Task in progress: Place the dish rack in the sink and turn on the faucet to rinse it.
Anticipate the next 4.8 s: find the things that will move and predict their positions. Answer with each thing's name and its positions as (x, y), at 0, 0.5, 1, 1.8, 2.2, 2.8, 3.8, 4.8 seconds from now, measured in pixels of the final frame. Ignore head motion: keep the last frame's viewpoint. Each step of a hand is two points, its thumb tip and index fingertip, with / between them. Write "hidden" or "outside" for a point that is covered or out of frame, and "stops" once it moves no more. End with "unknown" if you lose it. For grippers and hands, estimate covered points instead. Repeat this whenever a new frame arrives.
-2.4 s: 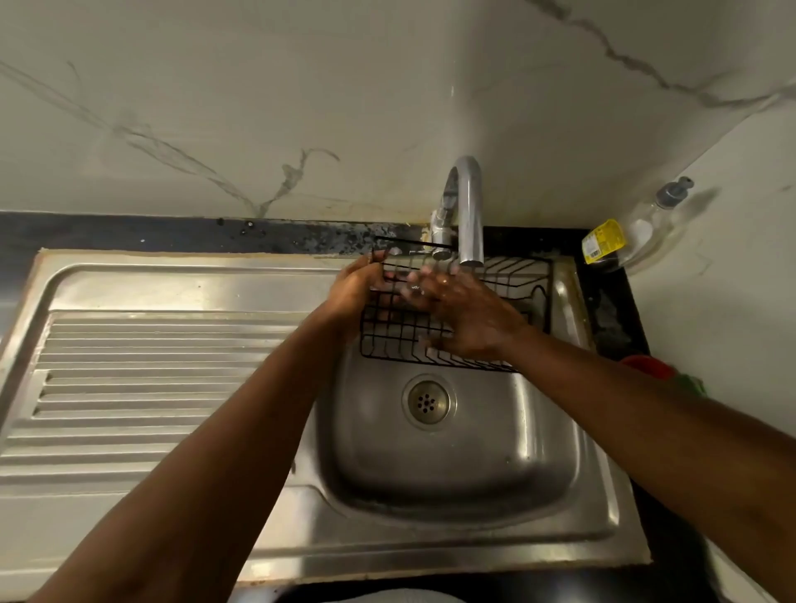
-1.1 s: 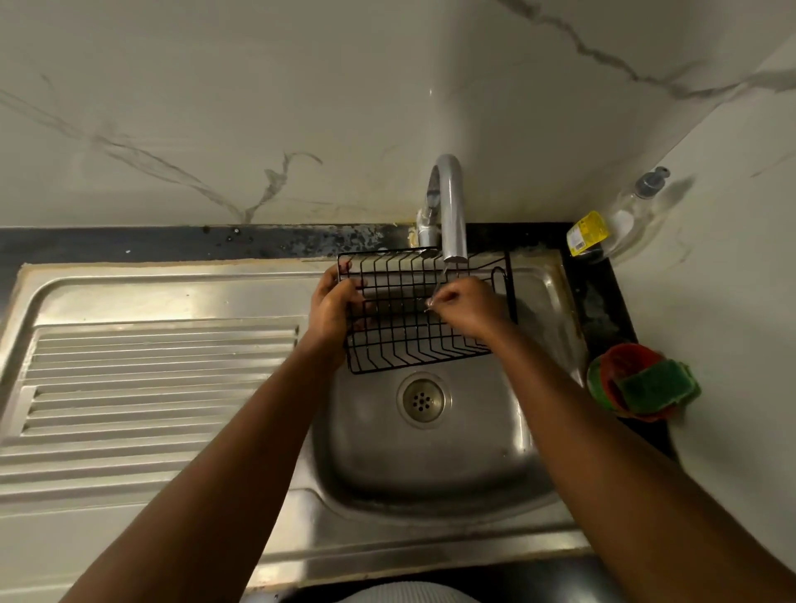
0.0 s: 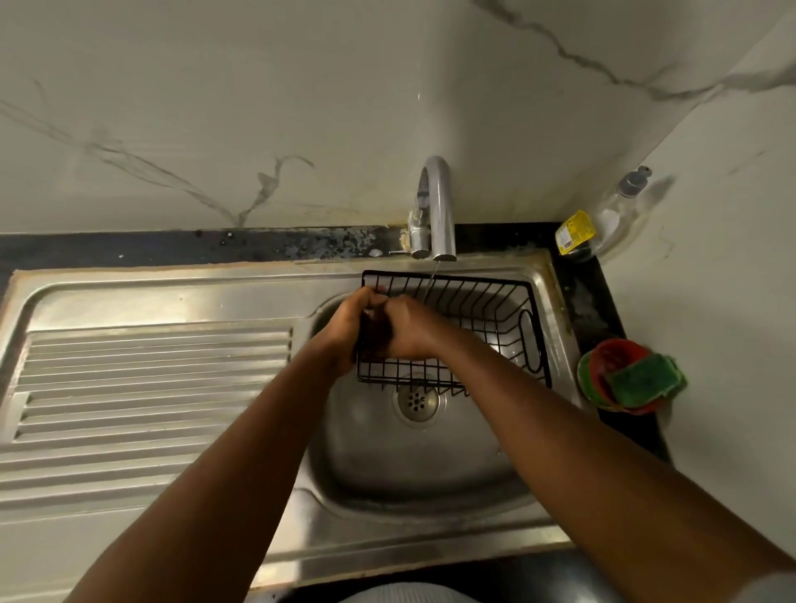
black wire dish rack: (453, 333) (448, 348) (423, 354) (393, 329) (388, 329) (382, 329) (385, 317) (390, 321)
left hand: (377, 297)/(393, 301) (383, 283)/(398, 310) (340, 268)/(378, 297) (360, 291)/(388, 315) unknown
right hand: (367, 346)/(361, 326) (422, 320)/(419, 315) (428, 310)/(427, 305) (383, 316)/(395, 266) unknown

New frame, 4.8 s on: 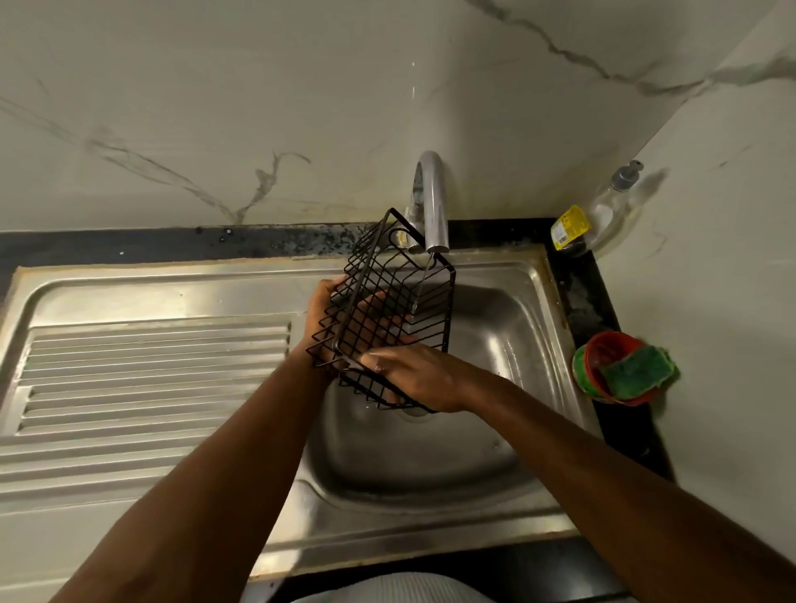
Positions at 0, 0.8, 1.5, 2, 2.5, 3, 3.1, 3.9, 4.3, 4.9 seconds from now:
black wire dish rack: (386, 313) (434, 352) (433, 382) (411, 347) (418, 339) (406, 336) (413, 345) (396, 339) (400, 338) (384, 321)
left hand: (342, 278)/(392, 291) (365, 318)/(397, 328) (381, 310)/(405, 316) (344, 306)/(372, 312) (355, 299)/(392, 303) (333, 301)/(365, 310) (348, 302)/(374, 307) (325, 305)/(354, 309) (338, 304)/(365, 308) (321, 301)/(342, 291)
right hand: (364, 355)/(352, 375) (374, 309)/(380, 313) (379, 301)/(385, 274) (422, 309)/(440, 309) (358, 280)/(378, 243) (421, 334)/(425, 305) (406, 331)/(400, 303) (427, 330)/(428, 325) (359, 311)/(363, 288) (444, 326)/(424, 328)

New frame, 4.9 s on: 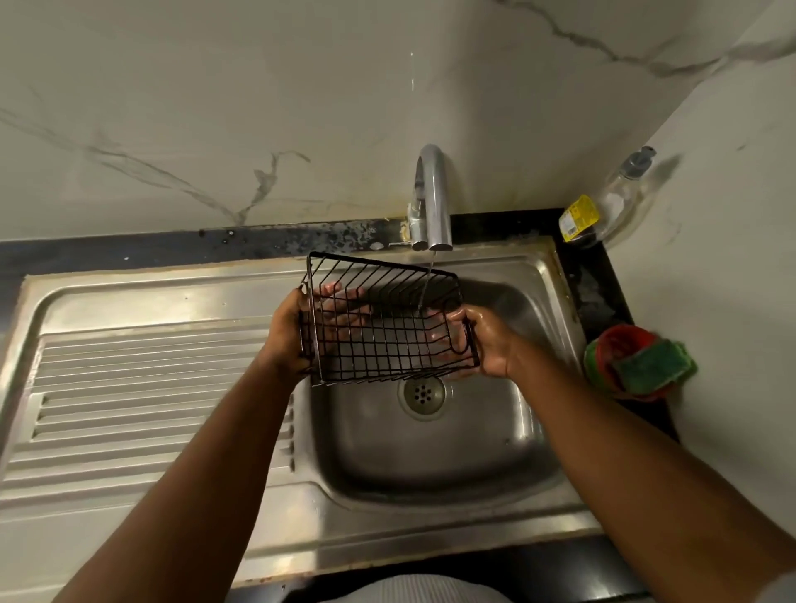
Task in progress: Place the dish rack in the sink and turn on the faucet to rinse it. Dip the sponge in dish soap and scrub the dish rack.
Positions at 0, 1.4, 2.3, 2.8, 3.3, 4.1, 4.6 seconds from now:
black wire dish rack: (388, 321) (423, 355) stops
left hand: (324, 302)/(345, 290) (378, 342)/(354, 326) (373, 325)/(366, 332) (376, 334)/(370, 336) (419, 357)/(412, 368) (509, 394)/(492, 400) (501, 387)/(480, 392)
right hand: (450, 323)/(430, 325) (481, 363)/(485, 350) (390, 266)/(382, 243) (414, 247)/(419, 225) (451, 386)/(452, 360) (668, 374)/(690, 361) (645, 349)/(674, 344)

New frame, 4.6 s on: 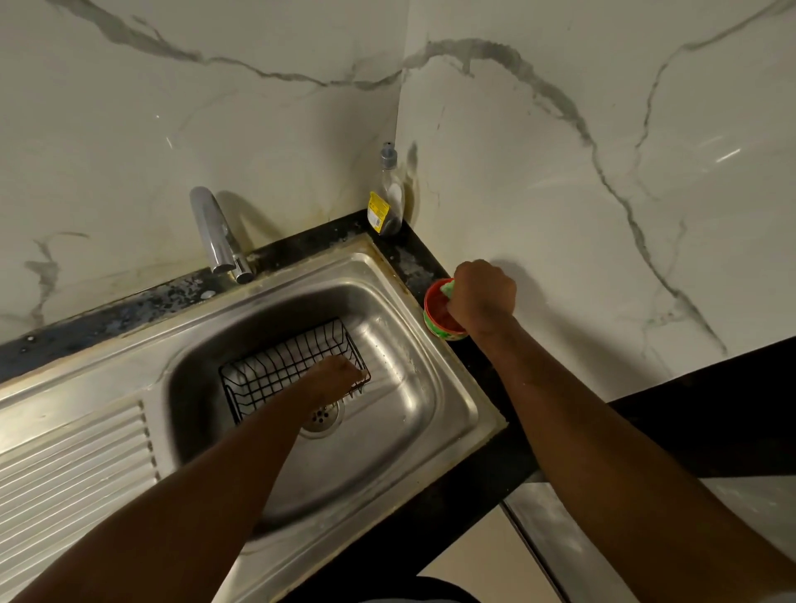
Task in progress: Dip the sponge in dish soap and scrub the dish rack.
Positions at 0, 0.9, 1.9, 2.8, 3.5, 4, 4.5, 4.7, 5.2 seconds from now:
black wire dish rack: (291, 373) (298, 378) (300, 377) (313, 359) (287, 359) (291, 356) (290, 357) (300, 354) (303, 352)
green sponge: (449, 291) (332, 328) (272, 392) (307, 340) (284, 376) (302, 358) (319, 342) (333, 323) (259, 347)
left hand: (363, 371)/(352, 384) (267, 387)/(237, 370) (239, 408)/(237, 401) (248, 381)/(251, 364) (201, 358)/(223, 357) (203, 350)/(230, 351) (206, 352)/(227, 352) (215, 353)/(236, 354) (220, 344)/(240, 349)
right hand: (449, 292)/(468, 281) (344, 324)/(334, 309) (271, 423)/(269, 398) (307, 347)/(307, 333) (293, 374)/(281, 364) (289, 382)/(280, 381) (328, 345)/(326, 336) (340, 328)/(339, 318) (263, 353)/(261, 349)

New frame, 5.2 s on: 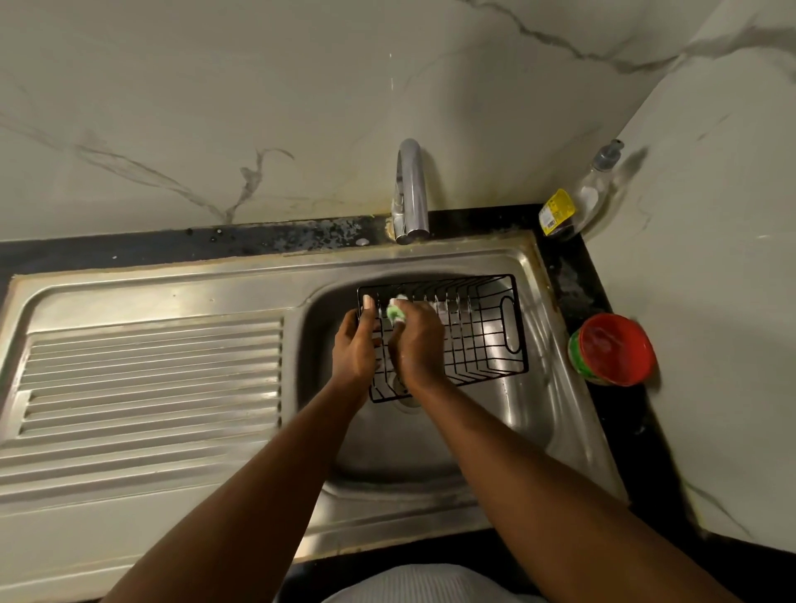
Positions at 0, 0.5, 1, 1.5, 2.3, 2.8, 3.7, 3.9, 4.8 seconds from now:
black wire dish rack: (444, 336) (456, 349) (435, 343) (441, 337) (427, 328) (433, 325) (427, 328) (424, 331) (420, 339)
green sponge: (397, 311) (428, 315) (443, 313) (376, 375) (441, 355) (374, 373) (390, 366) (400, 378) (406, 382)
left hand: (373, 298)/(383, 307) (392, 298)/(396, 308) (361, 306)/(375, 313) (370, 305)/(383, 310) (355, 295)/(374, 296) (352, 296)/(373, 301) (353, 291)/(371, 299) (346, 295)/(366, 302) (357, 289)/(367, 300)
right hand: (398, 317)/(395, 313) (446, 324)/(440, 308) (440, 328)/(443, 309) (378, 377)/(367, 366) (459, 354)/(449, 349) (381, 372)/(375, 378) (405, 368)/(388, 360) (415, 374)/(392, 369) (425, 376)/(405, 367)

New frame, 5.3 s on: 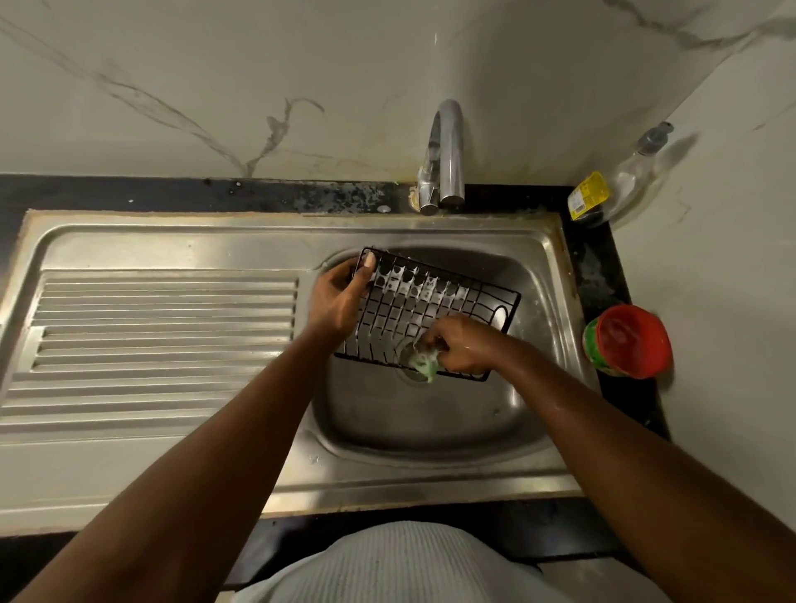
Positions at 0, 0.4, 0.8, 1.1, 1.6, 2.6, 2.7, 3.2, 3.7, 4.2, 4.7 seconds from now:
black wire dish rack: (428, 315) (432, 307) (431, 306) (436, 321) (430, 317) (431, 308) (438, 305) (401, 297) (408, 300) (400, 294) (408, 296)
green sponge: (425, 363) (433, 351) (442, 355) (462, 369) (459, 366) (420, 379) (413, 371) (386, 379) (378, 368) (373, 364) (381, 357)
left hand: (373, 260)/(379, 266) (371, 251)/(381, 264) (373, 249)/(385, 267) (372, 258)/(383, 271) (380, 256)/(385, 271) (365, 244)/(368, 258) (396, 279)/(363, 276) (362, 283)/(370, 291) (366, 275)/(378, 280) (359, 282)/(373, 284) (371, 274)/(383, 279)
right hand: (442, 361)/(423, 351) (443, 351)/(435, 341) (449, 347)/(450, 345) (469, 366)/(468, 365) (468, 364)/(463, 356) (413, 386)/(417, 377) (402, 377)/(409, 370) (387, 366)/(394, 369) (385, 372)/(380, 361) (380, 372)/(376, 373) (380, 359)/(380, 358)

